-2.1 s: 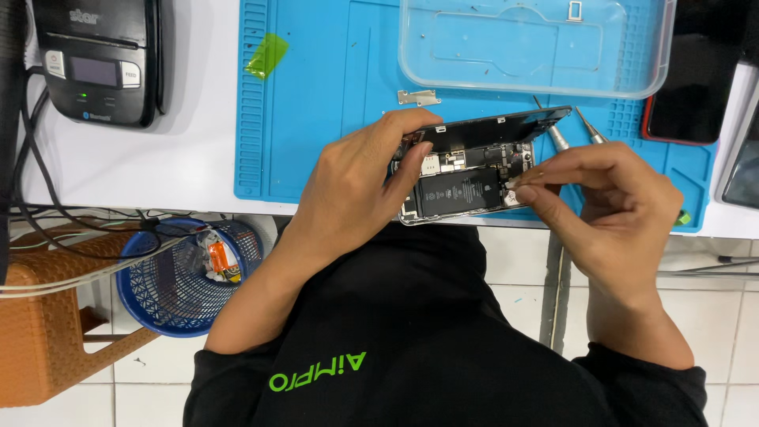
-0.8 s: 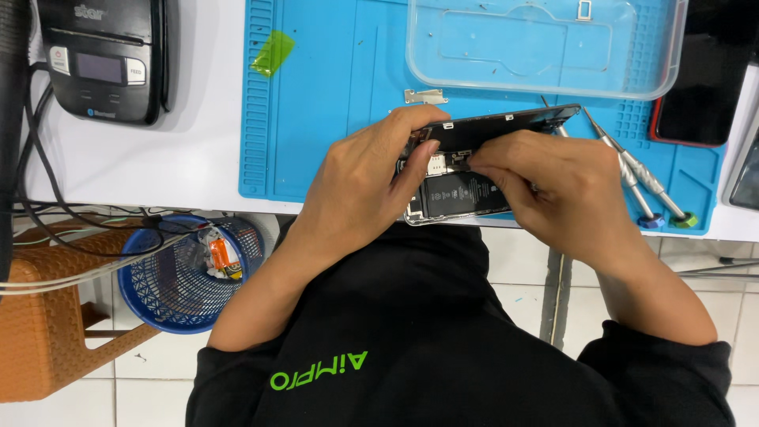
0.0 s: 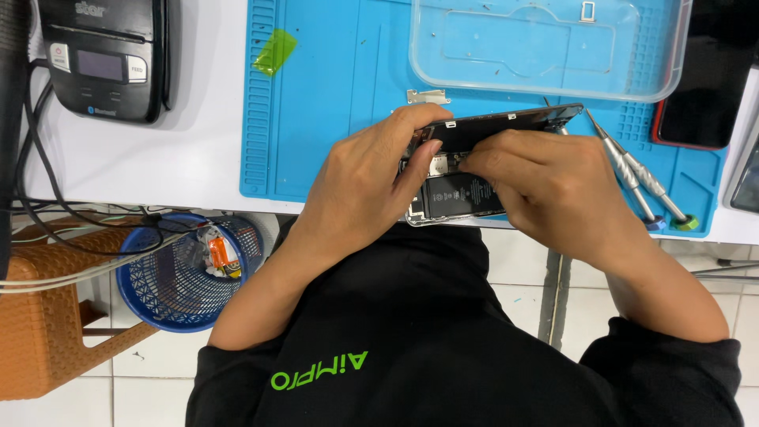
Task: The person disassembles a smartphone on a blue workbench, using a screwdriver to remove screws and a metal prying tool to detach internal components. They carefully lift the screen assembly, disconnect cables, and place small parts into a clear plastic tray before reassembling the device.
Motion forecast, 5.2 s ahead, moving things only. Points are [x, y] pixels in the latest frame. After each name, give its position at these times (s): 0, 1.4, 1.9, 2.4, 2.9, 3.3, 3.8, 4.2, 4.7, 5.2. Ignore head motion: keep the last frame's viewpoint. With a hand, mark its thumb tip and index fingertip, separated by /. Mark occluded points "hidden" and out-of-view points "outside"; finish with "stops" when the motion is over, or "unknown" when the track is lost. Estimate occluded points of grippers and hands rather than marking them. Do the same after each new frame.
opened smartphone with hinged screen: [460, 176] [458, 174] [457, 176] [455, 175] [452, 176] [457, 171] [472, 148] [473, 148] [472, 149] [467, 155]
left hand: [436, 144]/[442, 117] [432, 147]/[444, 118] [432, 146]/[444, 120] [433, 145]/[442, 119] [431, 144]/[440, 118] [427, 143]/[454, 111] [441, 166]/[425, 171] [439, 162]/[423, 177] [445, 165]/[429, 173] [417, 159]/[441, 161]
right hand: [499, 152]/[461, 167] [476, 160]/[473, 159] [473, 164]/[477, 162] [470, 162]/[476, 162] [467, 158]/[464, 156] [466, 158]/[477, 167] [473, 156]/[476, 161] [478, 161]/[473, 164] [474, 178]/[476, 164] [481, 170]/[479, 172]

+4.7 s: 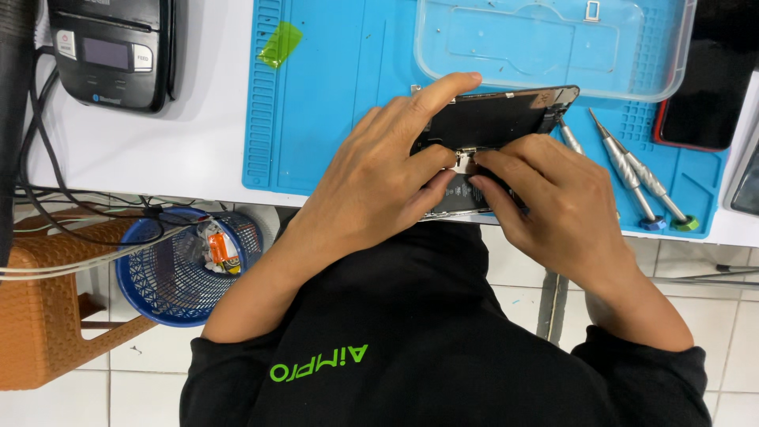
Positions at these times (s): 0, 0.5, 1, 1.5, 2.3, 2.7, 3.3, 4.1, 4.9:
left hand: [449, 160]/[433, 167] [421, 152]/[445, 155] [423, 155]/[436, 163] [443, 152]/[429, 169] [443, 153]/[429, 169] [434, 149]/[448, 149] [431, 138]/[451, 139] [440, 153]/[452, 144] [438, 156]/[451, 142]
right hand: [478, 173]/[480, 159] [485, 165]/[482, 167] [478, 159]/[480, 166] [479, 157]/[482, 168] stops

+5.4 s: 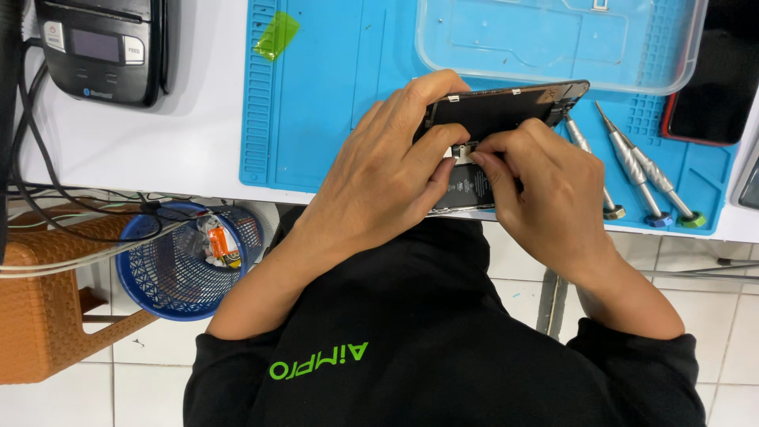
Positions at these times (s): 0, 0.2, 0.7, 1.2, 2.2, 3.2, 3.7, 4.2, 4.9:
opened smartphone with hinged screen: [478, 138] [476, 137] [486, 140] [492, 149] [487, 151] [492, 150] [493, 149] [493, 148] [495, 159]
left hand: [439, 146]/[455, 137] [439, 153]/[455, 139] [443, 147]/[457, 139] [425, 167]/[453, 163] [424, 156]/[435, 170] [435, 172]/[457, 163] [427, 169]/[456, 157] stops
right hand: [483, 146]/[488, 152] [482, 146]/[487, 154] [487, 153]/[480, 160] [491, 199]/[475, 152] [518, 186]/[492, 160] [502, 187]/[479, 155] [503, 181]/[481, 149] [502, 183]/[484, 161] [717, 153]/[740, 134]

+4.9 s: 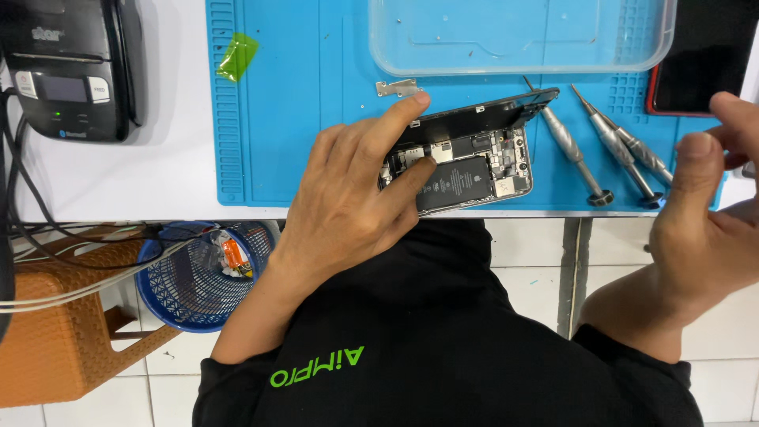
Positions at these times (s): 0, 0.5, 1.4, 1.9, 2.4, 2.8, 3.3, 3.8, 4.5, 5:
long metal shield plate: [396, 88] [396, 88] [396, 88] [396, 88] [391, 89] [387, 91] [388, 91] [390, 91] [391, 95] [660, 68]
clear plastic tray: [522, 26] [522, 26] [522, 26] [522, 26] [522, 26] [522, 26] outside outside outside [525, 12]
left hand: [396, 173]/[420, 164] [398, 177]/[419, 164] [407, 174]/[425, 159] [418, 171]/[417, 172] [408, 171]/[418, 174] [411, 172]/[419, 172] [416, 174]/[420, 173] [413, 176]/[415, 178] [415, 179]/[410, 187] [406, 175]/[417, 163]
right hand: [700, 127]/[724, 106] [659, 128]/[666, 108] [591, 5]/outside [513, 76]/[506, 71] [399, 59]/[423, 70] [395, 67]/[426, 74] [383, 61]/[429, 70] [396, 74]/[415, 70] [389, 73]/[415, 62] [638, 82]/[630, 85]

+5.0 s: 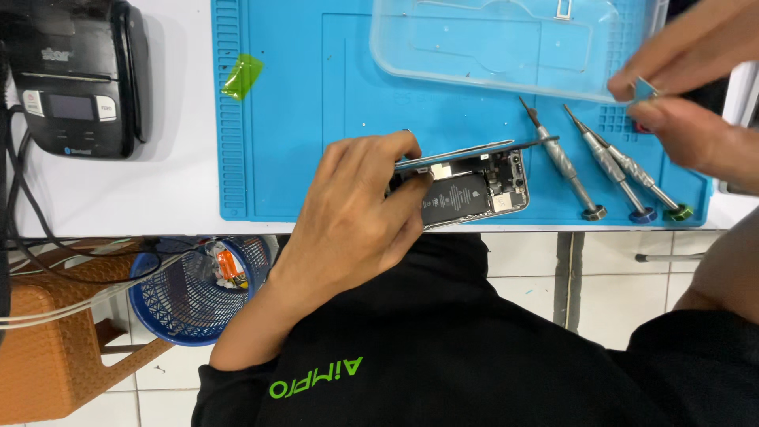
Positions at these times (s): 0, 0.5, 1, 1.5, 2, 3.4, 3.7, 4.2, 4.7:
opened smartphone with hinged screen: [465, 183] [463, 179] [461, 184] [445, 185] [427, 190] [458, 180] [462, 180] [467, 173] [467, 177]
short metal connector bracket: [441, 171] [443, 171] [444, 170] [432, 177] [430, 177] [620, 49] [601, 60] stops
long metal shield plate: [644, 90] [587, 188] [556, 207] hidden hidden [556, 202] [556, 202] [559, 195] [554, 205]
left hand: [403, 196]/[414, 185] [403, 171]/[419, 165] [433, 166]/[431, 166] [420, 164]/[421, 163] [411, 167]/[417, 166] [399, 163]/[418, 165] [401, 165]/[422, 164] stops
right hand: [624, 104]/[617, 105] [594, 196]/[614, 132] [575, 209]/[551, 195] [482, 192]/[480, 178] [456, 176]/[449, 173] [645, 62]/[656, 71] [656, 36]/[661, 49] [568, 208]/[577, 189] [573, 214]/[577, 213]

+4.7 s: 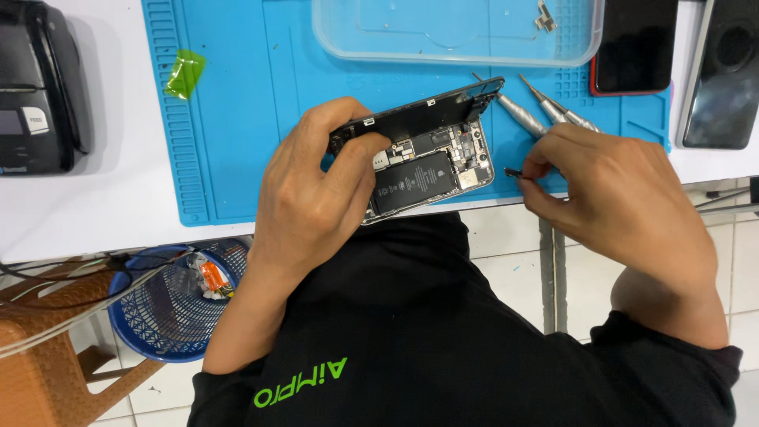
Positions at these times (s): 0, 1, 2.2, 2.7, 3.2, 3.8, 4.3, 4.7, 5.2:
long metal shield plate: [514, 173] [479, 142] [462, 140] [461, 148] [455, 148] stops
right hand: [535, 181]/[538, 179] [483, 143]/[493, 130] [467, 137]/[470, 133] [461, 137]/[466, 132] [462, 143]/[458, 128] [459, 152]/[460, 128] [471, 156]/[473, 145] [465, 169]/[468, 145] [451, 161]/[466, 131]

